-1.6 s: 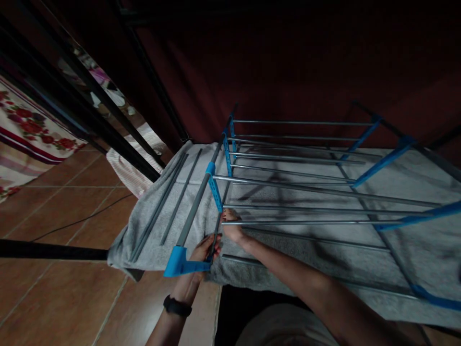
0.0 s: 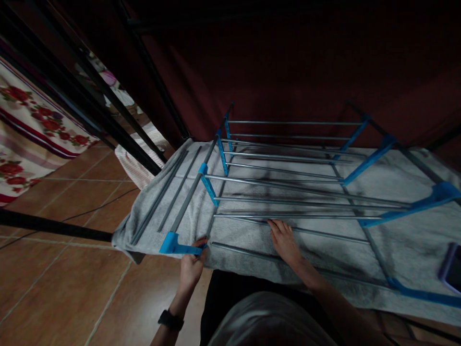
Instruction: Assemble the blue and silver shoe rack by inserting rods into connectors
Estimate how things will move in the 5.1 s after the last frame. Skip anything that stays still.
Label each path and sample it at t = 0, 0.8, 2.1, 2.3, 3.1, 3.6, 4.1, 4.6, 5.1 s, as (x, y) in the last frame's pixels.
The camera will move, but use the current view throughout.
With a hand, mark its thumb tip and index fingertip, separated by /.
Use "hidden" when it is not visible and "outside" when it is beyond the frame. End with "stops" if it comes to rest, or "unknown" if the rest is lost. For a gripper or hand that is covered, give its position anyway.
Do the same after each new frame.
blue and silver shoe rack: (288, 188) (287, 186) (287, 187) (287, 188) (283, 181) stops
left hand: (207, 249)/(207, 243) (207, 248)/(206, 239) (204, 258)/(200, 241) (203, 257)/(201, 242) (202, 277)/(206, 263) (253, 219)/(261, 205) (288, 192)/(298, 182) (282, 187)/(294, 180) (281, 185)/(294, 178)
right hand: (273, 232)/(266, 223) (220, 211)/(213, 203) (229, 226)/(223, 215) (242, 238)/(234, 226) (296, 246)/(285, 233) (346, 225)/(336, 212) outside outside/(453, 219) outside

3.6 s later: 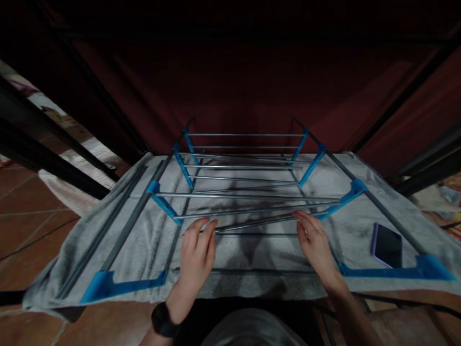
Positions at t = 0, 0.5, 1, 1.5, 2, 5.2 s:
left hand: (214, 237)/(220, 221) (248, 203)/(257, 192) (243, 198)/(255, 190) (242, 196)/(254, 188) (245, 194)/(253, 185) (141, 196)/(137, 201)
right hand: (301, 227)/(292, 215) (384, 225)/(377, 207) (372, 228)/(365, 210) (396, 230)/(382, 212) (394, 226)/(382, 211) unknown

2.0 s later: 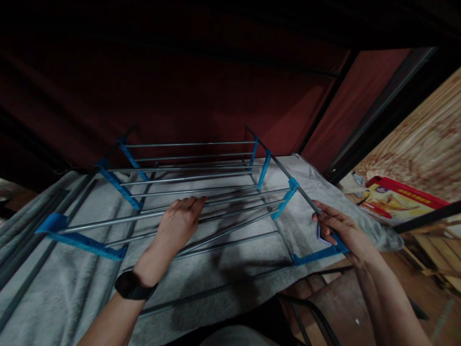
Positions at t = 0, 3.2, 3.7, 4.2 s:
left hand: (198, 210)/(207, 198) (52, 237)/(45, 245) unknown

